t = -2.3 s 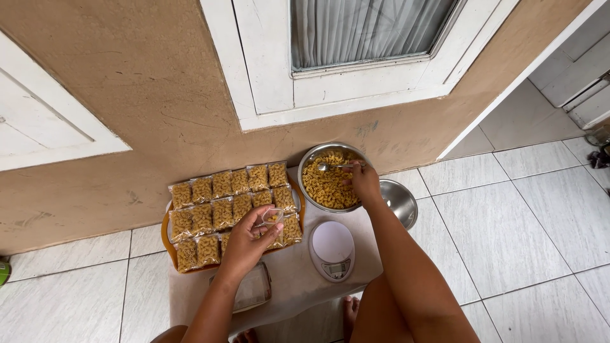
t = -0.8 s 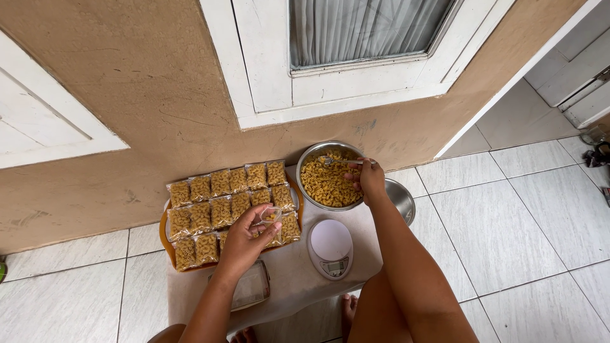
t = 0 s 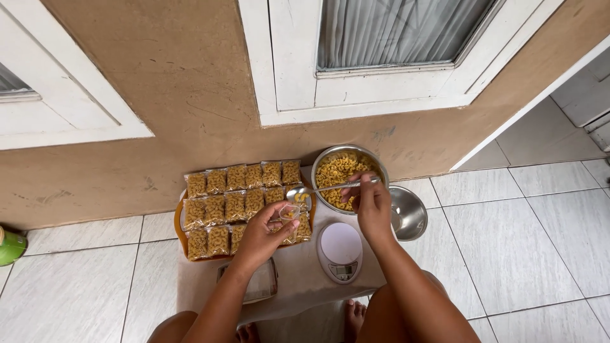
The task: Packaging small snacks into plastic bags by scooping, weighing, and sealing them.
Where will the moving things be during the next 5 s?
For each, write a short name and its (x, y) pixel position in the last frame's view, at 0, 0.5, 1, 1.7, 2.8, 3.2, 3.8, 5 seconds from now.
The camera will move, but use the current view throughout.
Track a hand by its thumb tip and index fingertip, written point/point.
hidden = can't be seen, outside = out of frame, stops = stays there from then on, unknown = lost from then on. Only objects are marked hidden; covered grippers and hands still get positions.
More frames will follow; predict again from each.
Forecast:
metal spoon: (332, 188) (348, 166) (357, 166) (355, 166) stops
right hand: (370, 174)/(351, 179) (379, 164)/(362, 164) (371, 163)/(363, 164) (375, 165)/(366, 164) (375, 163)/(365, 164) (375, 164)/(365, 164) (375, 164)/(365, 164) (386, 158)/(370, 158)

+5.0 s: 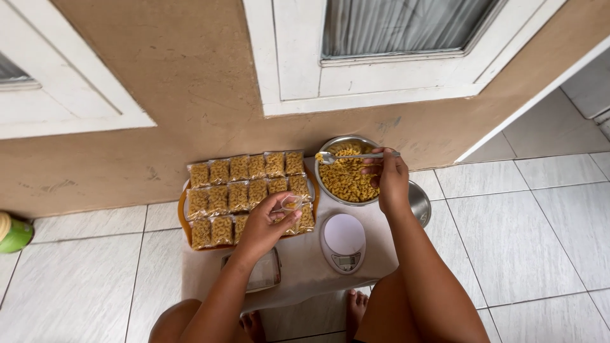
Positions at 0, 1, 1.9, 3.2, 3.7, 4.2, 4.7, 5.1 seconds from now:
metal spoon: (356, 156) (371, 158) (362, 163) (360, 157) (336, 175) (358, 172) stops
small clear plastic snack bag: (290, 207) (282, 203) (286, 207) (289, 207) (289, 205) (285, 203) (310, 221) (323, 215)
left hand: (301, 217)/(294, 196) (293, 209)/(288, 192) (297, 216)/(291, 197) (299, 217)/(292, 196) (298, 213)/(293, 194) (295, 210)/(290, 193) (323, 224)/(303, 221) (328, 224)/(324, 211)
right hand: (390, 152)/(373, 152) (396, 158)/(384, 156) (383, 160)/(372, 161) (391, 153)/(376, 154) (369, 172)/(354, 171) (370, 185)/(363, 178) (331, 241)/(328, 214) (330, 230)/(332, 214)

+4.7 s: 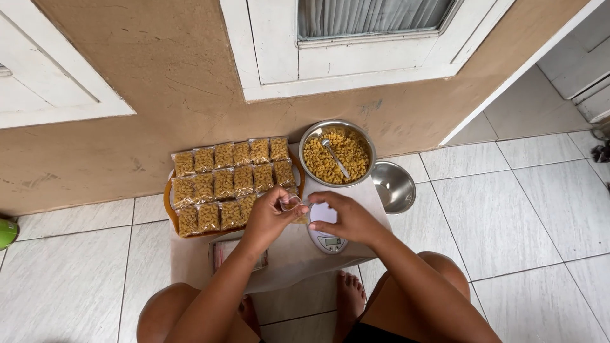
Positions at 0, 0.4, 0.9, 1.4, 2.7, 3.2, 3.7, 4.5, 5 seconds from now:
small clear plastic snack bag: (294, 207) (307, 200) (313, 208) (318, 211) (331, 212) (330, 214) (332, 214) (333, 215) (294, 210)
left hand: (306, 209)/(287, 208) (311, 209)/(308, 196) (311, 213)/(312, 207) (310, 212)/(315, 208) (296, 223)/(300, 205) (296, 225)/(298, 206) (295, 225)/(297, 206) (291, 225)/(294, 206) (298, 211)/(299, 195)
right hand: (314, 226)/(312, 199) (314, 215)/(315, 199) (319, 203)/(319, 192) (321, 198)/(318, 197) (341, 200)/(331, 193) (339, 201)/(330, 194) (338, 201)/(328, 195) (337, 200)/(328, 196) (304, 203)/(301, 203)

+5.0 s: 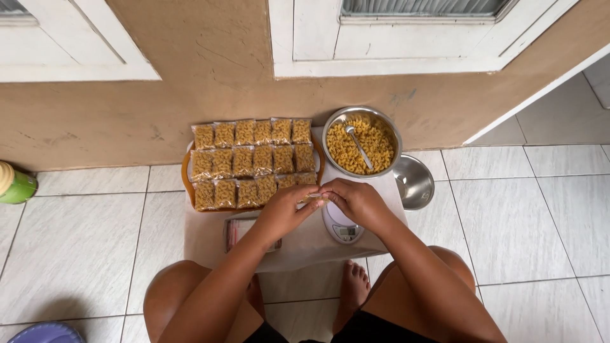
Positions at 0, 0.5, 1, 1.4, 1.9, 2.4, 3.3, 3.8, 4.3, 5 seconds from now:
metal spoon: (359, 147) (359, 147) (359, 147) (362, 148) (359, 149) (359, 151) (379, 132) (345, 167) (333, 176) (329, 179)
small clear plastic snack bag: (314, 199) (295, 189) (293, 188) (283, 187) (283, 187) (279, 185) (283, 185) (299, 191) stops
left hand: (319, 201)/(320, 185) (311, 191)/(294, 164) (307, 199)/(292, 165) (298, 188)/(283, 163) (292, 190)/(284, 171) (286, 189)/(283, 172) (295, 191)/(288, 171) (314, 201)/(299, 174) stops
right hand: (325, 194)/(322, 193) (315, 185)/(314, 185) (299, 201)/(305, 195) (358, 167)/(366, 157) (366, 171)/(378, 169) (369, 174)/(378, 173) (385, 130)/(382, 132) (392, 147)/(368, 155) (368, 162)/(351, 171) (363, 162)/(347, 171)

